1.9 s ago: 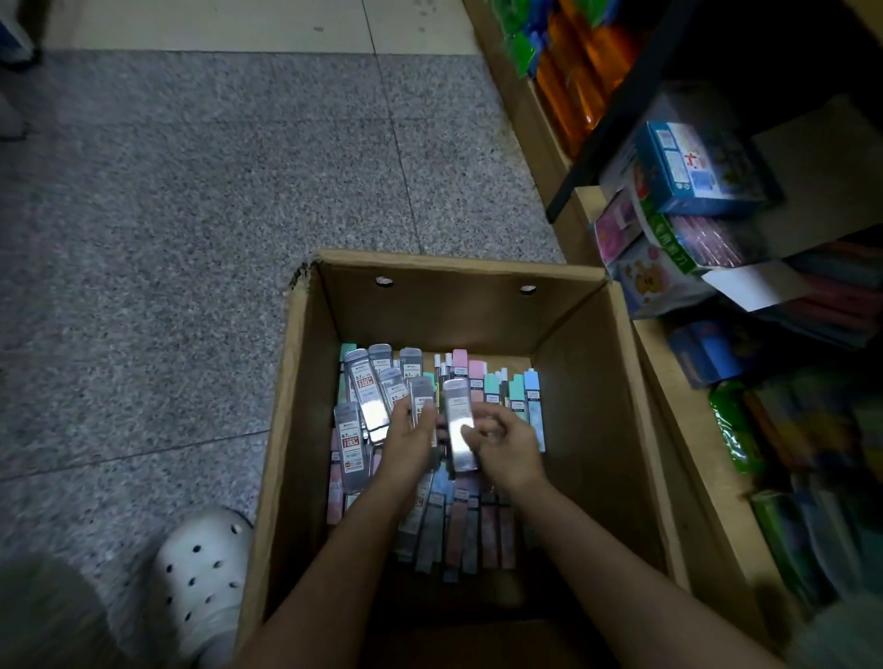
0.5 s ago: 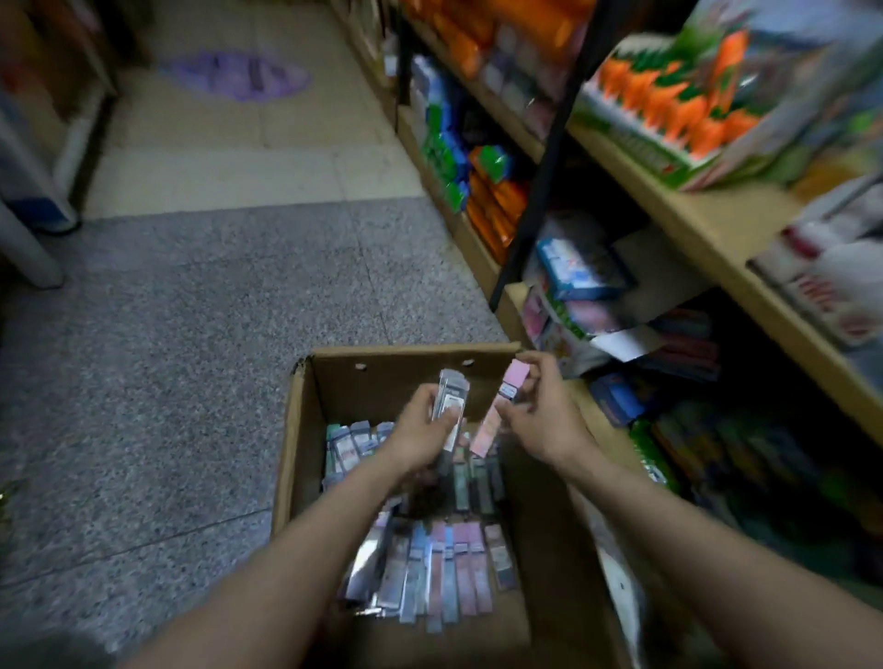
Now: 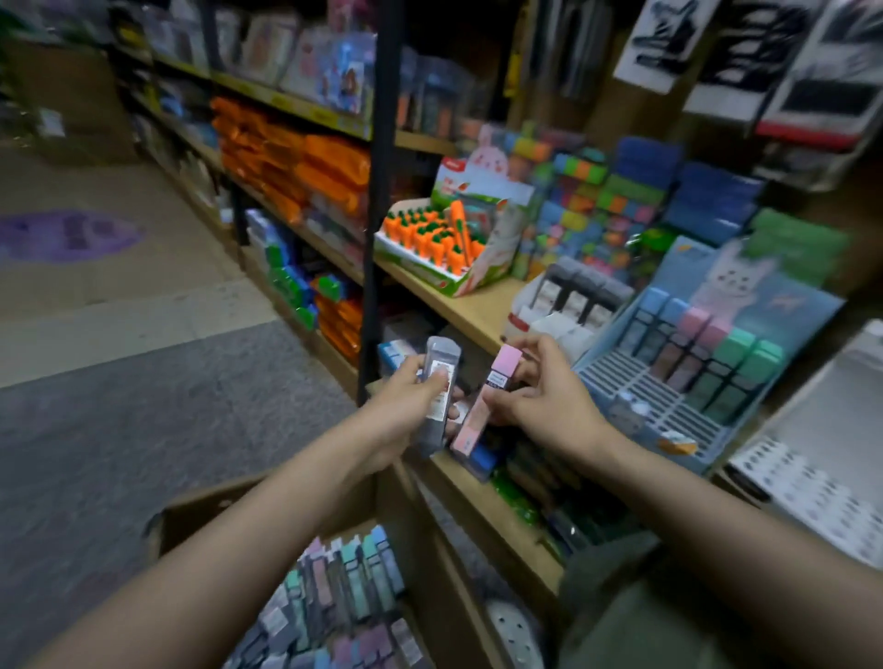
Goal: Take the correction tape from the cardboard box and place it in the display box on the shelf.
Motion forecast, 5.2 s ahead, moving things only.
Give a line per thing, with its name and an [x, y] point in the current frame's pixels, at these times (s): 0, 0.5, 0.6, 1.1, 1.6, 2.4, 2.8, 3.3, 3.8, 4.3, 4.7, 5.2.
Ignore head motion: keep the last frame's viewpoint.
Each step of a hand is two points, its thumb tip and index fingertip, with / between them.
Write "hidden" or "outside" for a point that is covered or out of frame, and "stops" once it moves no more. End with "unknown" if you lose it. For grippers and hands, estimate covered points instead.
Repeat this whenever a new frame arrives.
grey lead case with white label: [436, 393] [530, 382] [534, 383] [515, 383] [514, 392] [518, 380] [521, 372] [561, 270] [546, 294] stops
slim pink case: [486, 400] [645, 342] [678, 324] [677, 338] [669, 351] [677, 340] stops
left hand: [445, 369]/[451, 366] [538, 372]/[548, 351] [543, 371]/[551, 351] [524, 373]/[531, 352] [524, 382]/[529, 360] [525, 369]/[537, 358] [520, 364]/[534, 357] [582, 349]/[511, 287] [583, 356]/[518, 293] [534, 359]/[515, 313] [337, 525]/[340, 529] [288, 600]/[267, 593]
right hand: [482, 392]/[503, 352] [655, 321]/[684, 291] [682, 306]/[717, 276] [676, 331]/[687, 310] [687, 331]/[695, 330] [528, 354]/[523, 342] [531, 343]/[525, 342] [567, 241]/[578, 245] [544, 271]/[564, 260] [570, 300]/[568, 292] [395, 508]/[392, 516] [350, 593]/[356, 559]

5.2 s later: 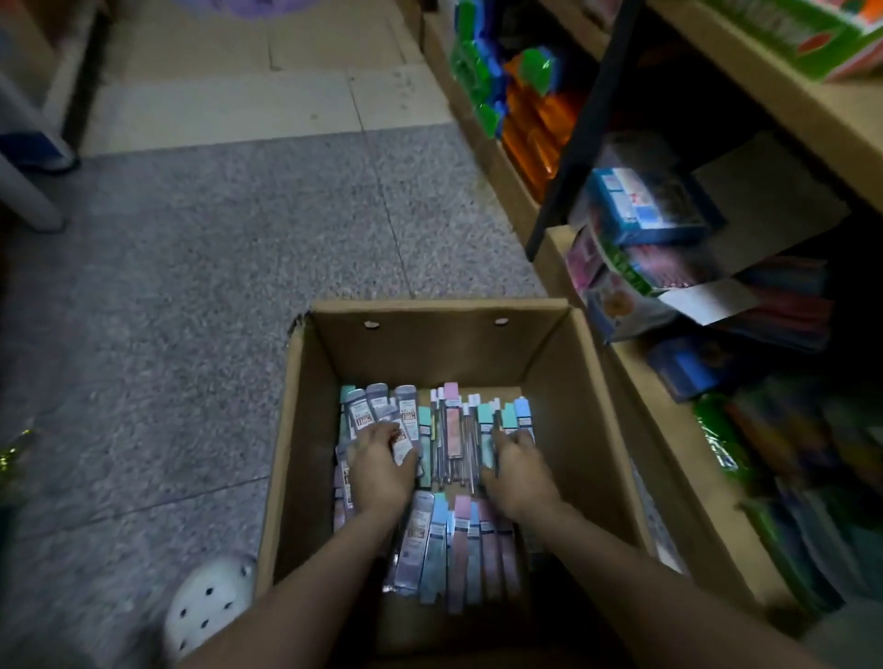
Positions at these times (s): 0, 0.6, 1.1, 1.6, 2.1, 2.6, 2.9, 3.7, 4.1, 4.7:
slim mint green case: [486, 430] [466, 428] [412, 443] [420, 442] [410, 444] [421, 449] [421, 446] [880, 259] outside outside
slim pink case: [453, 421] [453, 421] [453, 421] [453, 421] [453, 421] [453, 429] [463, 432] outside outside hidden
left hand: [416, 445]/[397, 427] [435, 433]/[425, 420] [404, 424]/[417, 425] [419, 433]/[426, 434] [408, 444]/[413, 437] [428, 460]/[426, 444] [425, 459]/[419, 447] [877, 269]/outside outside outside
right hand: [481, 465]/[493, 430] [461, 447]/[465, 434] [473, 420]/[471, 413] [455, 423]/[467, 403] [460, 451]/[470, 431] [455, 438]/[461, 424] [462, 439]/[471, 400] outside unknown

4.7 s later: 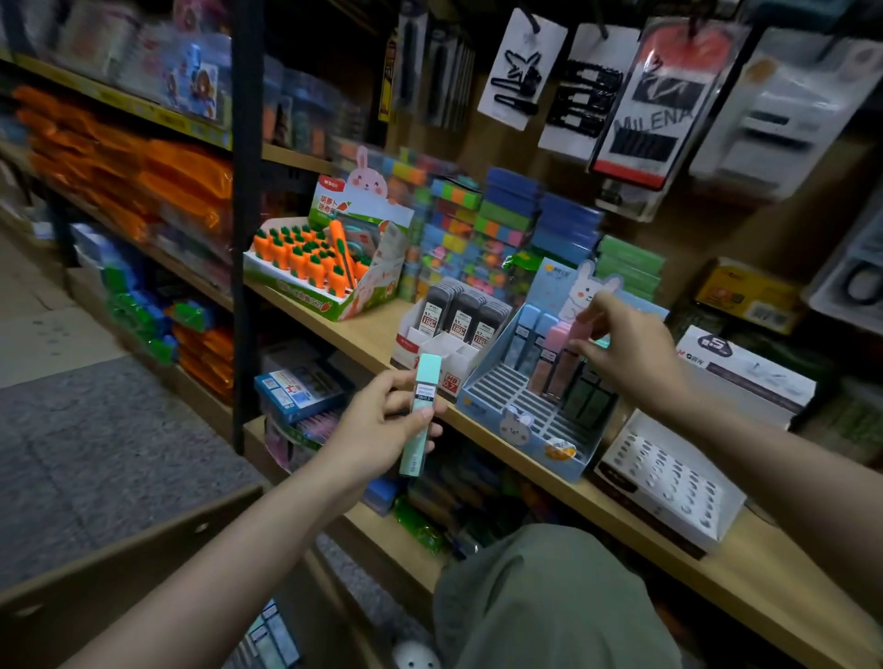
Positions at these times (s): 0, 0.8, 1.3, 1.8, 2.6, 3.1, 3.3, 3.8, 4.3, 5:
slim mint green case: [419, 414] [423, 423] [563, 384] [601, 380] [588, 383] stops
slim light blue case: [276, 619] [276, 619] [276, 619] [276, 619] [276, 619] [276, 619] [276, 619] [276, 619] [243, 638] [219, 660]
slim mint green case: [263, 629] [263, 629] [263, 629] [263, 629] [263, 629] [263, 629] [263, 629] [263, 629] [219, 662] outside
left hand: [427, 409]/[429, 381] [430, 418]/[431, 385] [549, 394]/[546, 376] [542, 454]/[545, 419] [537, 461]/[549, 420] [393, 507]/[403, 494] [211, 632]/[215, 619] outside outside outside
right hand: [569, 344]/[581, 324] [566, 352]/[581, 323] [570, 352]/[579, 330] [602, 361]/[615, 347] [604, 390]/[604, 351] [457, 436]/[449, 408] [285, 580]/[276, 570] outside/[237, 637] outside/[217, 661] outside/[221, 648]

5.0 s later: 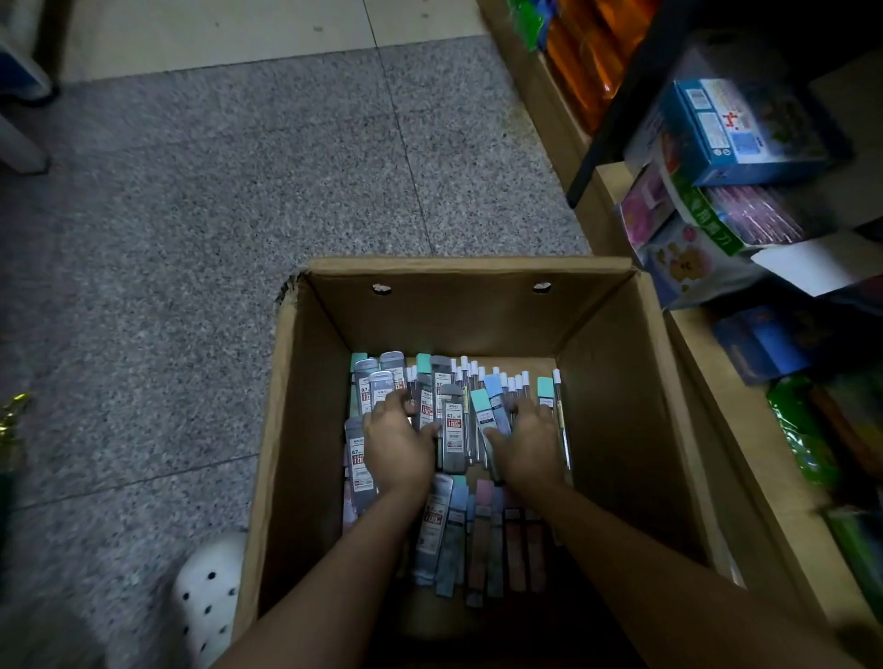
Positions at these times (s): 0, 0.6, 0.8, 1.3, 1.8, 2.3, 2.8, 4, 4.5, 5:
grey lead case with white label: [386, 400] [479, 389] [540, 360] outside outside outside outside hidden hidden hidden
slim light blue case: [498, 406] [518, 398] [591, 372] outside hidden hidden hidden hidden hidden hidden
left hand: [437, 417]/[410, 397] [477, 410]/[473, 389] [547, 392]/[551, 308] outside unknown
right hand: [489, 425]/[506, 404] [514, 418]/[546, 346] [588, 404]/[656, 300] unknown

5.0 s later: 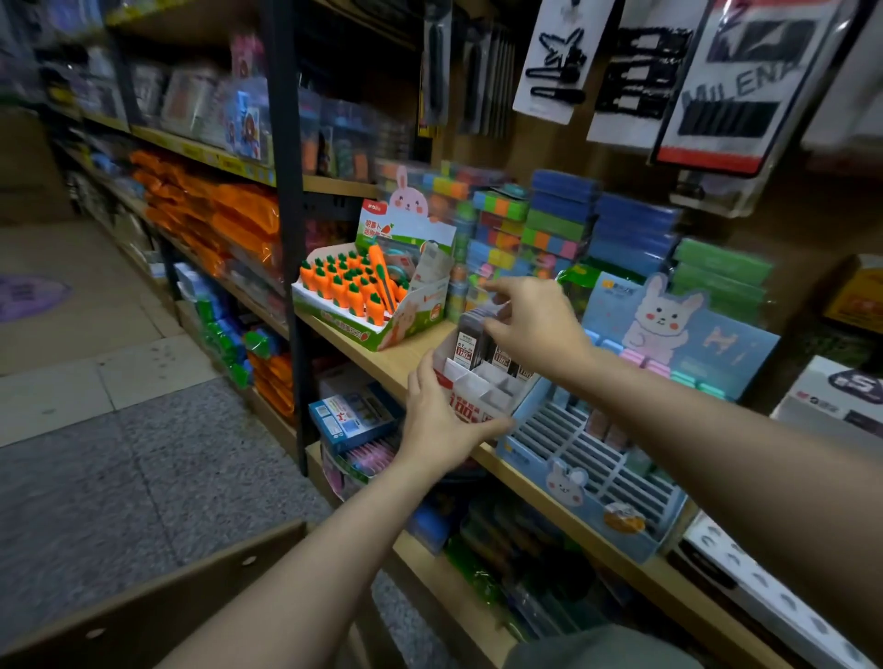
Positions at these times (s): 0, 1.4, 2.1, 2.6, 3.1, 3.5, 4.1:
grey lead case with white label: hidden outside outside [269, 557] [370, 501] [441, 509] [529, 487]
slim mint green case: hidden outside outside [332, 533] [418, 506] [648, 403] [697, 450]
left hand: [516, 421]/[434, 345] outside outside [310, 552]/[303, 491] [414, 503]/[401, 447] [466, 475]/[472, 422] [536, 470]/[541, 451]
right hand: [485, 317]/[488, 295] outside outside [321, 556]/[340, 447] [409, 511]/[434, 428] [645, 384]/[683, 338] [703, 435]/[726, 401]

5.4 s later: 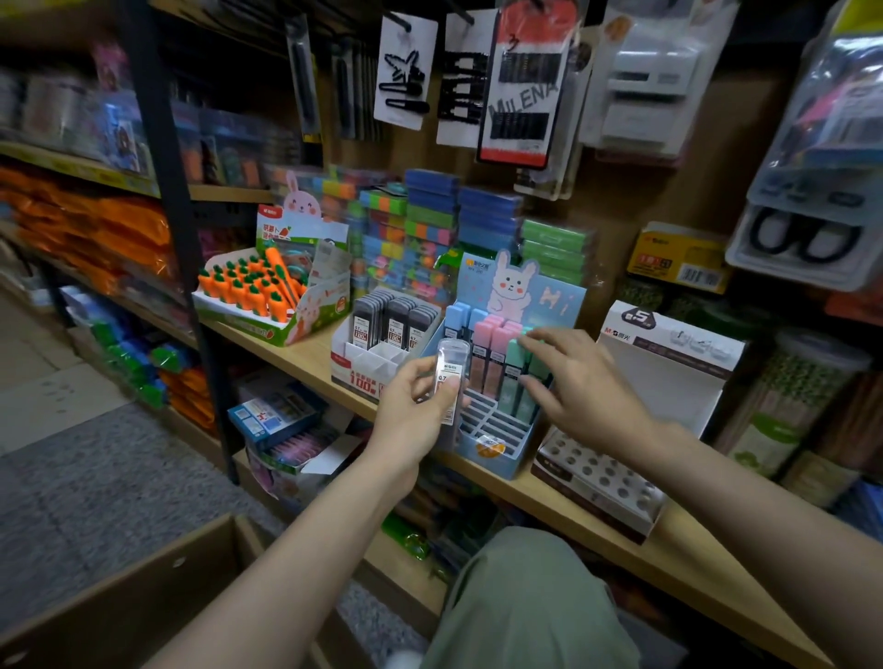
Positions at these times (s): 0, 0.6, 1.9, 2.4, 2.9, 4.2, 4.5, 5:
grey lead case with white label: [448, 390] [467, 325] [361, 324] [359, 325] hidden hidden hidden hidden
left hand: [454, 375]/[451, 355] [428, 356]/[409, 337] [408, 376]/[346, 328] [342, 434]/[328, 394] outside outside outside outside
right hand: [523, 375]/[523, 333] [471, 300]/[473, 285] [361, 317]/[360, 282] [330, 404]/[323, 397] [217, 653]/[208, 657] outside outside outside

